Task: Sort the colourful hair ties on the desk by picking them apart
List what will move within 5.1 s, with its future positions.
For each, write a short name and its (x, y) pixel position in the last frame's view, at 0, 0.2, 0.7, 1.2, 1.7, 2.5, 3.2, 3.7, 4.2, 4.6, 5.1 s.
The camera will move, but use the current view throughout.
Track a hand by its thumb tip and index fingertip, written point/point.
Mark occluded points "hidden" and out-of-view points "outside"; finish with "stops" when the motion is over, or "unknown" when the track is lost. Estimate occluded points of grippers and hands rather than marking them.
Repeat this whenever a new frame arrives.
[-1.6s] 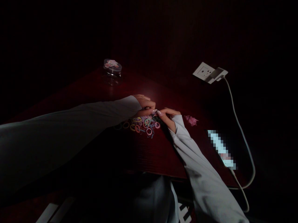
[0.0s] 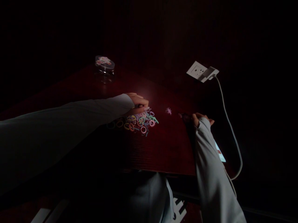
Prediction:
left hand: (147, 108)/(140, 112) (146, 109)/(140, 112) (147, 108)/(142, 110) (148, 107)/(142, 111) (148, 107)/(147, 109) (147, 108)/(148, 109) (147, 110)/(148, 111) (146, 110)/(148, 112) (146, 111)/(148, 112) (147, 112)/(147, 113) (147, 112)/(146, 114)
right hand: (192, 114)/(192, 119) (197, 110)/(194, 116) (144, 111)/(145, 103) (148, 110)/(146, 110) (174, 105)/(173, 106) (190, 114)/(190, 114) (180, 113)/(182, 116) (183, 111)/(184, 115) unknown

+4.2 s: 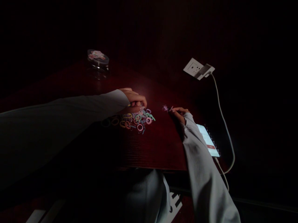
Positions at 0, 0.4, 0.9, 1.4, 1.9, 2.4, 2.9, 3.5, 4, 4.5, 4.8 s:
left hand: (142, 107)/(144, 109) (143, 108)/(143, 110) (143, 109)/(142, 111) (143, 108)/(141, 111) (142, 108)/(141, 111) (142, 108)/(140, 111) stops

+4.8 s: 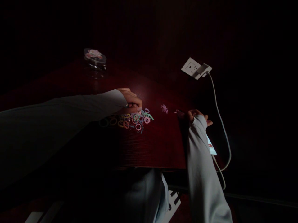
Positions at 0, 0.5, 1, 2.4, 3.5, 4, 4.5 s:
right hand: (188, 112)/(187, 113) (174, 108)/(172, 107) (165, 110)/(163, 108) (166, 110)/(162, 107) (164, 105)/(164, 108) (183, 102)/(183, 108) (192, 107)/(190, 109)

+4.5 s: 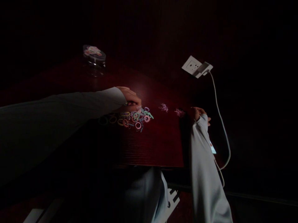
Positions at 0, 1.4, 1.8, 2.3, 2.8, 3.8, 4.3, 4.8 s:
left hand: (139, 106)/(135, 110) (143, 97)/(139, 103) (134, 80)/(128, 89) (134, 93)/(134, 93) (133, 103)/(136, 100) (137, 99)/(138, 100) (140, 101)/(138, 104) (141, 102)/(138, 103)
right hand: (192, 105)/(189, 107) (169, 108)/(165, 103) (170, 100)/(165, 95) (149, 100)/(146, 100) (144, 100)/(139, 102) (139, 102)/(139, 104) (141, 98)/(141, 101) (142, 100)/(141, 102)

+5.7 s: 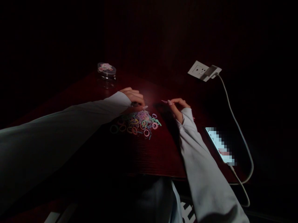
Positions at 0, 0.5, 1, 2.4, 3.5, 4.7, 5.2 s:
left hand: (147, 107)/(143, 110) (146, 106)/(140, 110) (146, 107)/(140, 111) (147, 109)/(144, 111) (150, 110)/(146, 113) (150, 113)/(150, 113) (149, 114)/(148, 114)
right hand: (167, 101)/(167, 105) (203, 113)/(202, 114) (181, 108)/(182, 109) (151, 114)/(152, 118) (154, 107)/(148, 114) (149, 110)/(151, 118) (149, 110)/(150, 119)

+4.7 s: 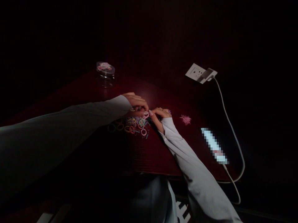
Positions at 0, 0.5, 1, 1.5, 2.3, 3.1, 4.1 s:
right hand: (146, 110)/(148, 119) (145, 111)/(147, 119) (145, 113)/(145, 116) (143, 115)/(145, 116) (144, 113)/(144, 118) (142, 117)/(143, 118) (146, 112)/(146, 117)

